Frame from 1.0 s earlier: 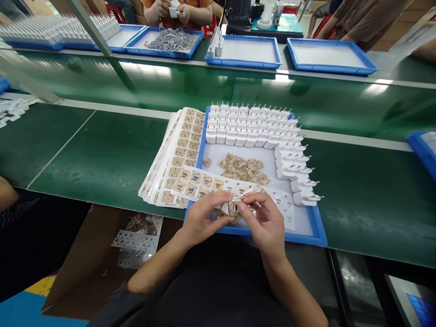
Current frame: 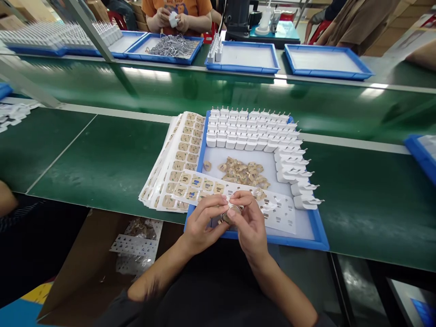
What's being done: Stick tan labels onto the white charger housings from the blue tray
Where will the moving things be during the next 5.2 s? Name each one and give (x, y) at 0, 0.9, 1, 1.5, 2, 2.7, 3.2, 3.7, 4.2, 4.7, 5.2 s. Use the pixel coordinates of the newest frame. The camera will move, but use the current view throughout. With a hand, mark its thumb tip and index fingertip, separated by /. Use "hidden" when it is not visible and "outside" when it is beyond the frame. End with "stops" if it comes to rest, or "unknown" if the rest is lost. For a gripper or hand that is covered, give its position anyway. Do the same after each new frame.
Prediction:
white charger housing: (230, 210) (229, 213) (228, 213) (225, 212) (152, 162) (114, 140) (109, 141) stops
white charger housing: (309, 203) (309, 203) (309, 203) (309, 203) (309, 203) (309, 203) (309, 203) (309, 203) (309, 203) (271, 205) (228, 206)
tan label: (232, 213) (229, 218) (229, 219) (229, 213) (265, 181) (266, 175) hidden hidden hidden hidden hidden
tan label: hidden hidden hidden hidden hidden hidden hidden (221, 187) (241, 214) (240, 216) (239, 218)
white backing sheet with tan labels: (232, 197) (232, 197) (232, 197) (232, 197) (232, 197) (232, 197) (232, 205) (230, 208) (229, 205) stops
left hand: (229, 217)/(230, 209) (229, 218)/(232, 213) (228, 218)/(233, 213) (228, 217)/(228, 203) (158, 168)/(143, 155) (136, 139)/(124, 137) (214, 180)/(221, 176) (222, 188)/(226, 179) (217, 179)/(222, 174) (320, 208)/(311, 218) (226, 216)/(224, 196)
right hand: (231, 210)/(232, 206) (233, 211)/(231, 209) (236, 211)/(231, 209) (236, 216)/(227, 217) (271, 183)/(267, 171) (270, 183)/(264, 177) (229, 184)/(229, 186) (223, 188)/(221, 189) (245, 213)/(242, 214) (250, 225)/(247, 229) (248, 224)/(250, 227)

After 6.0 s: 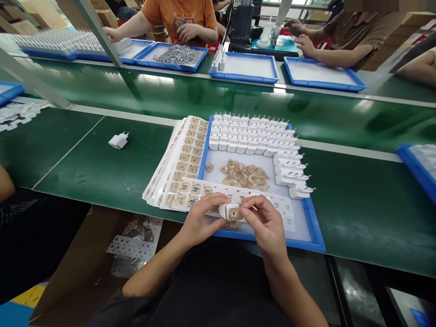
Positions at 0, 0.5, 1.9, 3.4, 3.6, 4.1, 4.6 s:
white charger housing: (229, 212) (229, 212) (224, 211) (225, 213) (221, 207) (226, 213) (226, 214)
tan label: (234, 214) (234, 214) (226, 213) (227, 215) (222, 209) (228, 216) (229, 220)
left hand: (229, 218)/(230, 204) (229, 217)/(230, 204) (222, 215)/(221, 207) (226, 219)/(223, 210) (225, 216)/(220, 205) (226, 217)/(224, 209) (222, 217)/(226, 213)
right hand: (243, 207)/(245, 209) (243, 207)/(244, 209) (233, 206)/(229, 202) (235, 205)/(231, 204) (234, 212)/(228, 213) (236, 213)/(231, 213) (235, 214)/(233, 213)

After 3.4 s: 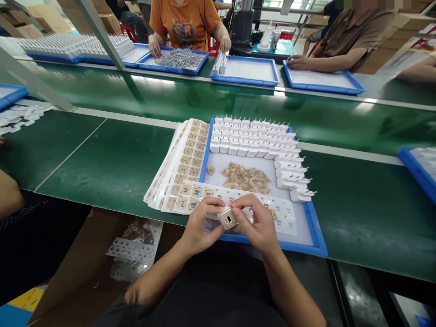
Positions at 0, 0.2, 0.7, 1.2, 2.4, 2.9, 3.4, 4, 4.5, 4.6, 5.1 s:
white charger housing: (227, 217) (223, 211) (227, 217) (226, 217) (226, 215) (222, 215) (202, 198) (121, 145) stops
tan label: (228, 219) (224, 212) (230, 219) (231, 224) (230, 224) (227, 220) (265, 183) (260, 161) stops
left hand: (228, 222)/(225, 214) (226, 219)/(221, 208) (227, 221)/(226, 212) (224, 220)/(228, 217) (220, 219)/(228, 218) (226, 222)/(225, 212) (209, 205)/(202, 184) (132, 149)/(114, 143) (192, 187)/(194, 179) (205, 205)/(212, 198) (206, 208)/(214, 200)
right hand: (237, 209)/(233, 208) (235, 216)/(230, 217) (238, 216)/(232, 217) (237, 218)/(235, 216) (235, 215)/(232, 216) (234, 226)/(228, 229) (270, 185)/(268, 184) (270, 205)/(263, 198) (216, 211)/(212, 202) (215, 211)/(212, 202) (216, 209)/(215, 207)

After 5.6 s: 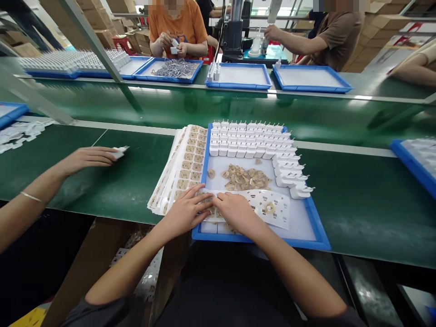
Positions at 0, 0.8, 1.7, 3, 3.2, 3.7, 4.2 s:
white charger housing: (301, 192) hidden (231, 205) (234, 210) stops
tan label: (215, 204) (241, 228) (245, 235) (239, 212) stops
left hand: (210, 210)/(215, 203) (309, 198)/(317, 206) (235, 214)/(227, 200) (234, 215)/(236, 201) stops
right hand: (220, 206)/(215, 205) (246, 225)/(243, 227) (249, 224)/(251, 226) (246, 205)/(247, 207) stops

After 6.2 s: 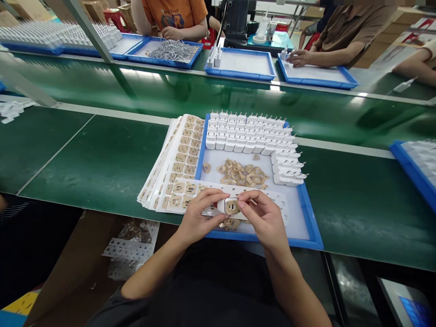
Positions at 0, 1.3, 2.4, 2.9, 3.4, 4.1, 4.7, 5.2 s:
white charger housing: (228, 206) (228, 205) (226, 211) (226, 210) (151, 161) (104, 150) (86, 150) (86, 150)
white charger housing: (281, 179) (281, 179) (281, 179) (281, 179) (281, 179) (283, 177) (234, 202) (194, 218)
tan label: (232, 206) (228, 208) (226, 215) (226, 211) (267, 173) hidden hidden hidden
left hand: (228, 213)/(230, 196) (225, 214)/(223, 199) (220, 211)/(223, 212) (225, 215)/(223, 205) (159, 165)/(144, 154) (121, 152)/(99, 143) (232, 218)/(232, 189) (200, 226)/(200, 207)
right hand: (240, 201)/(240, 202) (231, 206)/(227, 193) (230, 208)/(224, 206) (233, 211)/(227, 212) (275, 180)/(266, 173) (289, 178)/(289, 174) (243, 189)/(238, 188) (221, 192)/(217, 201)

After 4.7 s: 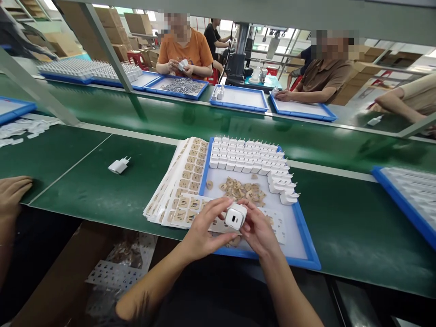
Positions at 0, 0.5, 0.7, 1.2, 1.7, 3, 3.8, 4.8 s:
white charger housing: (236, 216) (199, 231) (181, 221) (186, 217) (186, 219) (225, 222) (232, 224) (232, 221)
tan label: hidden hidden (206, 206) (202, 207) (199, 212) (231, 229) (235, 226) (232, 222)
left hand: (234, 231)/(234, 203) (205, 238)/(205, 219) (188, 218)/(191, 213) (192, 213)/(196, 208) (191, 213)/(196, 209) (229, 230)/(232, 202) (229, 232)/(233, 213) (229, 230)/(230, 215)
right hand: (243, 205)/(239, 204) (224, 207)/(219, 216) (214, 207)/(208, 202) (203, 206)/(197, 201) (200, 215)/(195, 213) (238, 223)/(238, 223) (242, 219)/(243, 221) (229, 225)/(233, 211)

